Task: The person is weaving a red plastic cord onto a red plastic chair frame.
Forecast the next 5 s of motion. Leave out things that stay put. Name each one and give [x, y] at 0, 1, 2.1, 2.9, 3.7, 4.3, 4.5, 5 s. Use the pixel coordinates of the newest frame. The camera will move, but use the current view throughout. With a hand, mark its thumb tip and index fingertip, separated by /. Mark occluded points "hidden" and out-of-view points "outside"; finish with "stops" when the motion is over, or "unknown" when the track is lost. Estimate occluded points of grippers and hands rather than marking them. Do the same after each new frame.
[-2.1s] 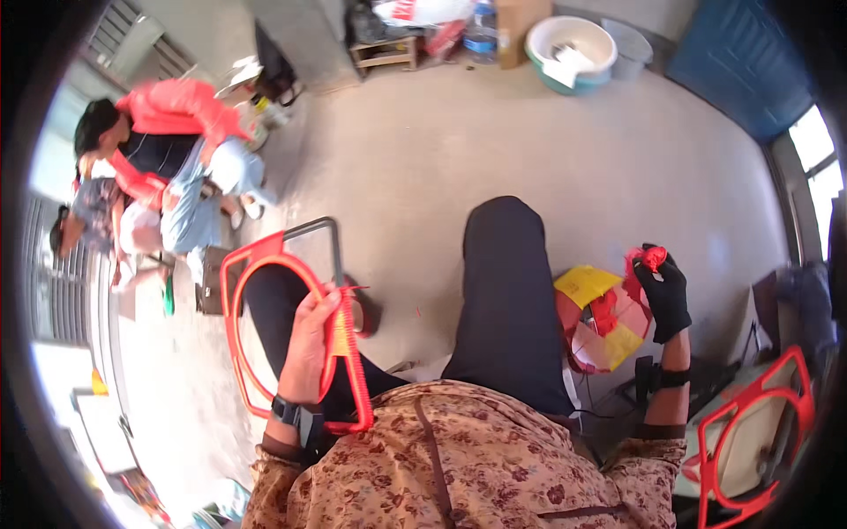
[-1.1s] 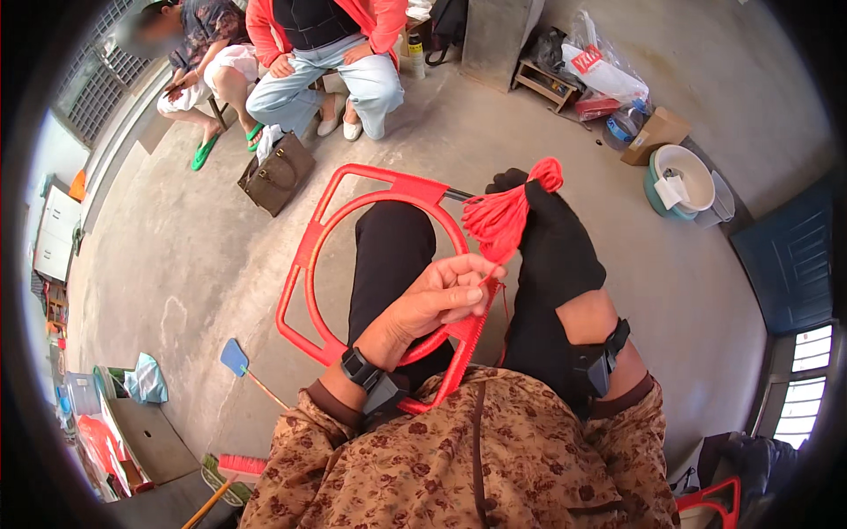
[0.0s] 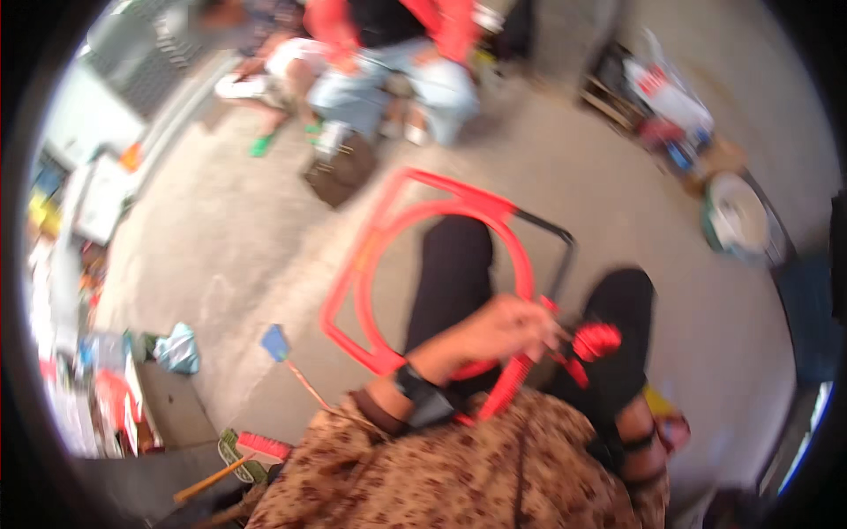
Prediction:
bundle of red plastic cord: [589, 348] [588, 340] [611, 316] [590, 279] [567, 267] [601, 289] [593, 297] [580, 285]
left hand: [552, 326]/[548, 344] [549, 315]/[544, 334] [511, 282]/[505, 269] [549, 283]/[550, 280] [557, 282]/[554, 275] [542, 256]/[556, 273] [546, 259]/[555, 275] [545, 266]/[552, 275]
right hand: [562, 357]/[567, 350] [563, 339]/[564, 332] [593, 307]/[594, 298] [578, 275]/[579, 270] [562, 276]/[562, 266] [572, 287]/[577, 281] [564, 299]/[575, 292] [554, 285]/[569, 277]

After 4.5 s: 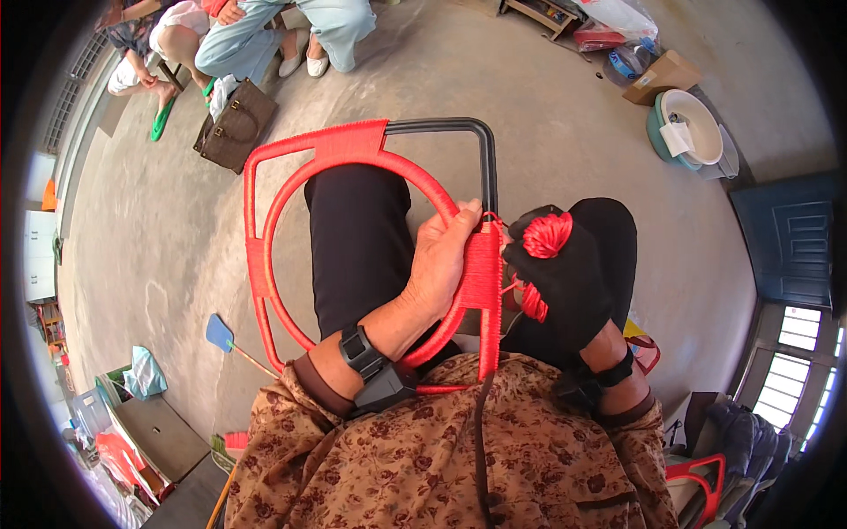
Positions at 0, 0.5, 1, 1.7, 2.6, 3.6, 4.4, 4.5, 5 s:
bundle of red plastic cord: [544, 246] [525, 232] [526, 236] [529, 211] [536, 244] [507, 211] [530, 216] [529, 224] [551, 256]
left hand: [477, 203]/[491, 221] [476, 210]/[487, 221] [473, 205]/[481, 221] [468, 211]/[483, 220] [471, 205]/[483, 223] [475, 209]/[479, 215] [475, 203]/[473, 211] [477, 208]/[477, 217] [487, 227]/[487, 235]
right hand: [507, 252]/[520, 239] [491, 235]/[510, 221] [488, 240]/[509, 230] [505, 215]/[516, 197] [504, 245]/[520, 225] [485, 224]/[501, 193] [507, 232]/[509, 220] [510, 234]/[511, 220] [541, 211]/[536, 225]

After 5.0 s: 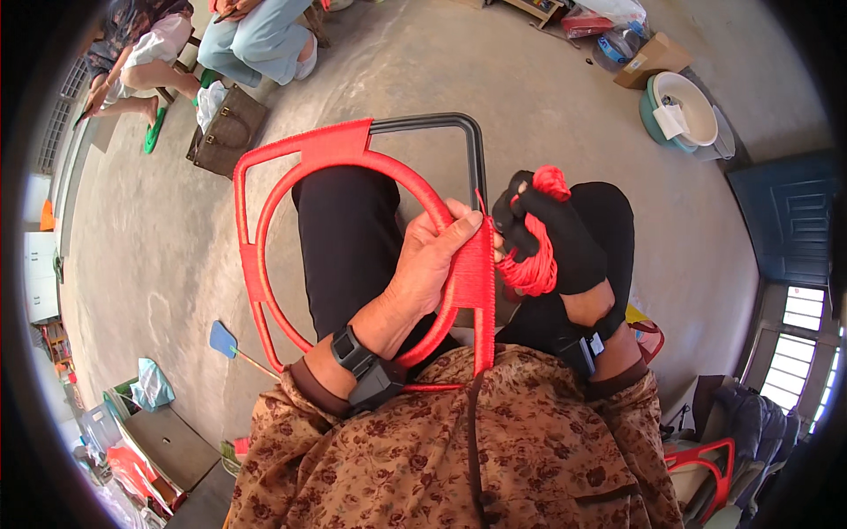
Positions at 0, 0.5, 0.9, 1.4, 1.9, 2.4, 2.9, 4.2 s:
bundle of red plastic cord: [540, 241] [581, 231] [667, 271] [650, 210] [474, 109] [490, 169] [681, 282] [546, 274]
left hand: [474, 214]/[474, 223] [472, 204]/[463, 213] [412, 190]/[409, 198] [460, 202]/[466, 206] [451, 203]/[451, 192] [464, 207]/[471, 209] [477, 218]/[485, 224] [481, 217]/[487, 227]
right hand: [527, 195]/[523, 209] [590, 183]/[581, 179] [696, 254]/[688, 246] [652, 201]/[661, 174] [470, 186]/[444, 166] [520, 178]/[509, 169] [702, 249]/[692, 257] [540, 272]/[537, 253]

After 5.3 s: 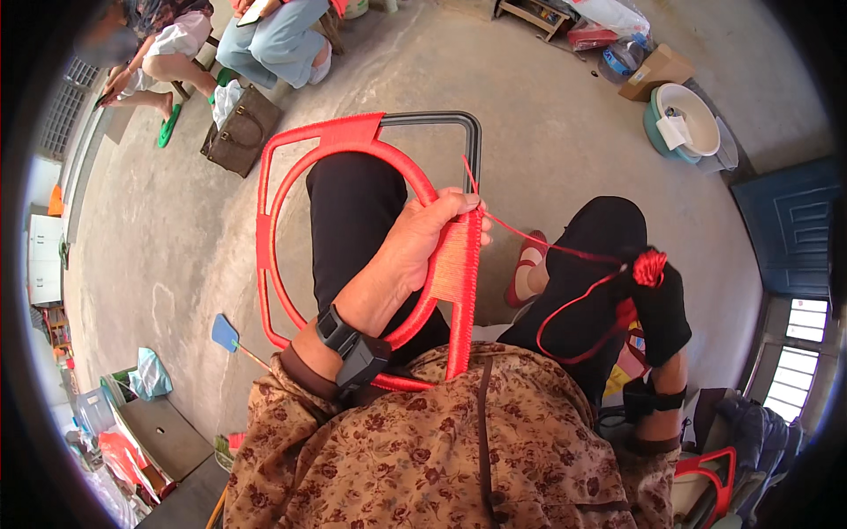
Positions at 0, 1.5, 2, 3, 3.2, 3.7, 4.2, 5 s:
bundle of red plastic cord: [644, 275] [555, 257] [542, 266] [497, 313] [470, 189] [472, 160] [657, 267] [512, 240]
left hand: [472, 197]/[478, 208] [475, 208]/[478, 221] [489, 210]/[478, 222] [488, 212]/[484, 223] [493, 216]/[489, 227] [486, 214]/[483, 222] [477, 205]/[474, 216] [476, 205]/[466, 212]
right hand: [627, 275]/[626, 257] [556, 218]/[556, 233] [525, 249]/[533, 253] [473, 279]/[466, 267] [492, 191]/[481, 185] [462, 177]/[458, 152] [652, 252]/[650, 236] [493, 214]/[481, 203]

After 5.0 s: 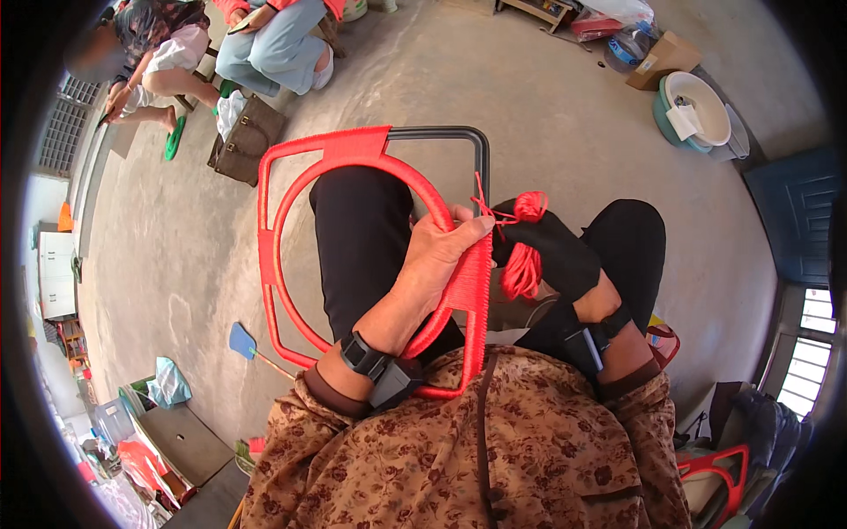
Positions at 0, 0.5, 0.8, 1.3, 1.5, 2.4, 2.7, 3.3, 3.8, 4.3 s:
bundle of red plastic cord: [525, 251] [547, 256] [533, 220] [574, 263] [593, 254] [597, 236] [590, 154] [467, 149] [475, 178] [688, 294]
left hand: [487, 218]/[478, 224] [490, 220]/[477, 216] [494, 223]/[480, 211] [490, 221]/[475, 201] [490, 223]/[479, 214] [481, 217]/[486, 228] [485, 216]/[486, 210] [456, 202]/[459, 203] [473, 214]/[478, 215] [477, 217]/[478, 214]
right hand: [505, 226]/[492, 213] [522, 244]/[520, 240] [506, 212]/[506, 205] [554, 271]/[553, 262] [594, 223]/[583, 223] [598, 199]/[595, 202] [585, 171]/[595, 143] [501, 189]/[511, 183] [509, 202]/[502, 179] [657, 262]/[657, 241]

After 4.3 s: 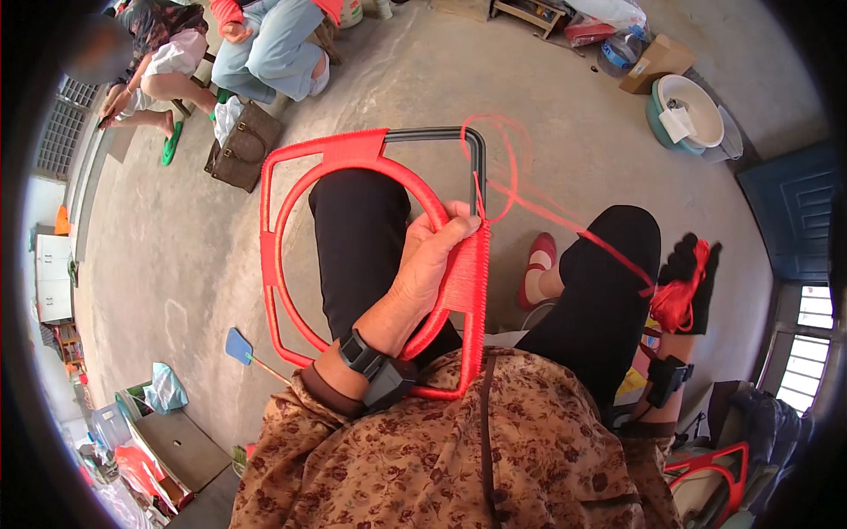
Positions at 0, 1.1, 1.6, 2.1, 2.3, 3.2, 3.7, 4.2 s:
bundle of red plastic cord: [682, 291] [511, 213] [502, 243] [549, 265] [549, 262] [509, 341] [460, 184] [446, 199]
left hand: [471, 217]/[472, 215] [477, 208]/[478, 202] [470, 223]/[472, 216] [472, 222]/[471, 219] [477, 223]/[474, 219] [459, 209]/[460, 203] [461, 208]/[472, 213] [462, 218]/[459, 195]
right hand: [649, 260]/[650, 240] [490, 207]/[489, 190] [506, 246]/[483, 213] [530, 231]/[530, 234] [545, 218]/[542, 225] [484, 304]/[467, 296] [487, 169]/[485, 146] [452, 213]/[462, 166]

